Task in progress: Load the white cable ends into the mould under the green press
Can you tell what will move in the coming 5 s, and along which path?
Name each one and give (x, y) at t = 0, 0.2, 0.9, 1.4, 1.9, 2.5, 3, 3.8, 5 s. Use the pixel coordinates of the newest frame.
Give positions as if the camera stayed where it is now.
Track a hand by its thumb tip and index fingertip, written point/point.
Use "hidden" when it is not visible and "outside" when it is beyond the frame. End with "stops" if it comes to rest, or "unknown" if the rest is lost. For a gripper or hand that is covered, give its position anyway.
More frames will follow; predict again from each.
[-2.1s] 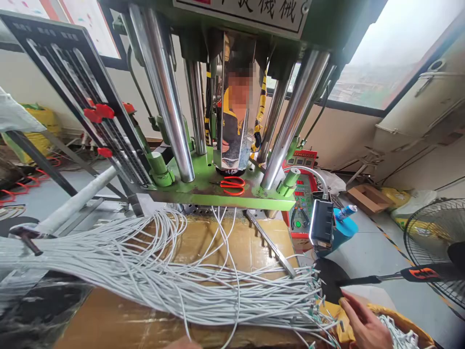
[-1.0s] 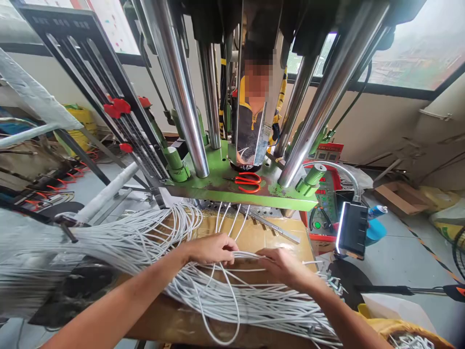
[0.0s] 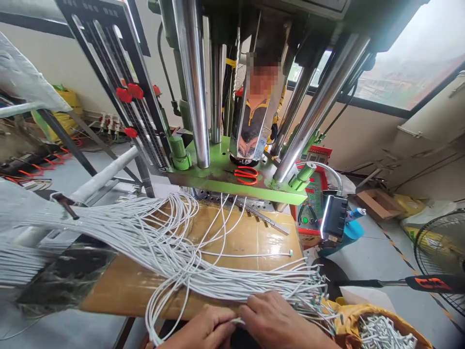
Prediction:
metal cable jig bar: (264, 218) (264, 218) (264, 218) (261, 217) (257, 241) (254, 244) (257, 245) (259, 242) (267, 247)
small bunch of white cables: (237, 319) (225, 302) (241, 286) (226, 254) (241, 282) (240, 279) (233, 257) (238, 259) (246, 255)
left hand: (235, 324)/outside (233, 304)/(226, 332) (248, 285)/(246, 304) (239, 247)/(241, 260) (244, 281)/(261, 278) (254, 279)/(261, 279) (250, 255)/(249, 254) (250, 254)/(255, 255) (246, 249)/(259, 250)
right hand: (256, 320)/(250, 313) (259, 299)/(255, 300) (251, 282)/(251, 249) (278, 228)/(272, 220) (262, 267)/(258, 252) (261, 270)/(256, 250) (255, 273)/(255, 252) (258, 269)/(255, 252) (266, 272)/(264, 252)

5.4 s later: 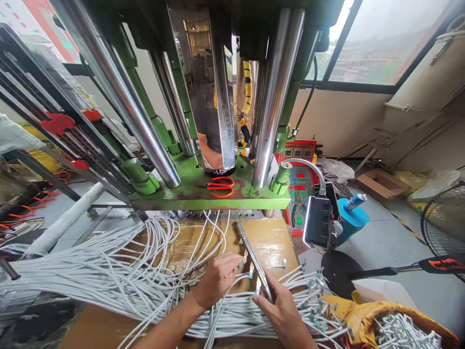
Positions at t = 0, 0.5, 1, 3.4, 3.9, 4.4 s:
metal cable jig bar: (255, 262) (258, 261) (258, 262) (247, 248) stops
small bunch of white cables: (209, 238) (209, 238) (209, 238) (207, 221) (198, 230) (187, 242)
small bunch of white cables: (234, 275) (227, 277) (232, 269) (226, 268) stops
left hand: (235, 265)/(247, 265) (228, 249)/(225, 238) (235, 249)/(244, 249) (214, 212)/(217, 213) unknown

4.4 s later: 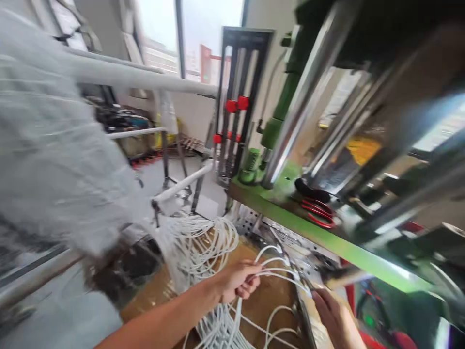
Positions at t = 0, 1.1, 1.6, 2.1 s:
metal cable jig bar: (305, 322) (305, 322) (305, 322) (321, 339)
metal cable jig bar: hidden (323, 307) (327, 317) (332, 326)
small bunch of white cables: (260, 269) outside (206, 204) hidden
small bunch of white cables: (278, 328) (278, 328) (278, 328) (284, 346)
left hand: (265, 266)/(267, 275) outside (217, 185)/(221, 188) (252, 219)/(245, 201)

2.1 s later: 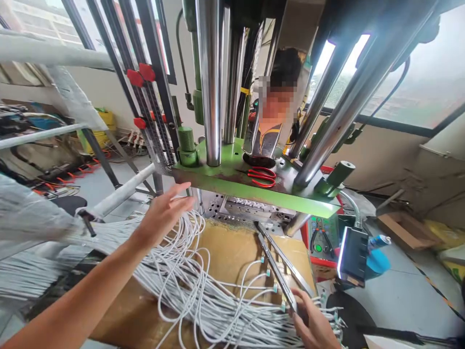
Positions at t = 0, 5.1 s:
small bunch of white cables: (251, 289) (246, 246)

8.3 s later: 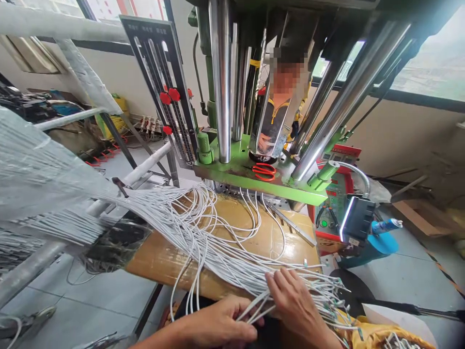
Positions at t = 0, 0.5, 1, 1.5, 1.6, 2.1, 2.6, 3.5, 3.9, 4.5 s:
metal cable jig bar: (294, 226) (294, 226) (285, 221) (280, 241) (275, 244) (276, 245) (276, 246) (277, 249) stops
small bunch of white cables: (254, 309) (253, 292) (241, 266) (254, 272) (258, 276) (263, 280) (263, 280) (257, 263) (258, 268) (248, 254)
left hand: (255, 325)/(256, 327) (254, 296)/(248, 320) (258, 270)/(253, 272) (260, 276)/(263, 276) (263, 280)/(266, 281) (268, 282)/(267, 293) (266, 280)/(271, 292) (268, 263)/(268, 267) (264, 268)/(270, 271) (260, 245)/(259, 253)
right hand: (277, 288)/(266, 279) (262, 281)/(251, 258) (301, 236)/(295, 228) (285, 269)/(279, 258) (278, 273)/(274, 258) (276, 275)/(276, 254) (276, 276)/(275, 255) (271, 280)/(275, 257) stops

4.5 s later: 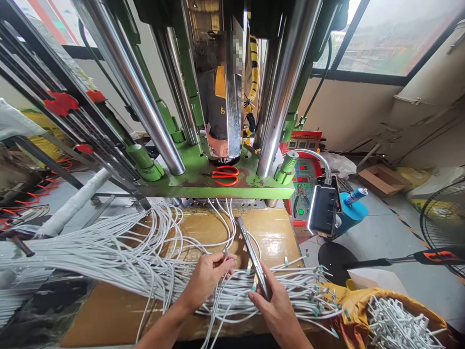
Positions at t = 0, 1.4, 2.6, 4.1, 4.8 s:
metal cable jig bar: (254, 258) (273, 261) (269, 254) (263, 243) (263, 243)
small bunch of white cables: (227, 224) (227, 224) (224, 202) (221, 211) (211, 209)
small bunch of white cables: (224, 271) (230, 260) (243, 262) (239, 256) (239, 256)
left hand: (235, 258)/(237, 266) (238, 250)/(237, 252) (236, 210)/(226, 187) (222, 206)/(223, 204) (215, 198)/(220, 203)
right hand: (252, 292)/(256, 263) (272, 294)/(275, 265) (274, 286)/(277, 262) unknown

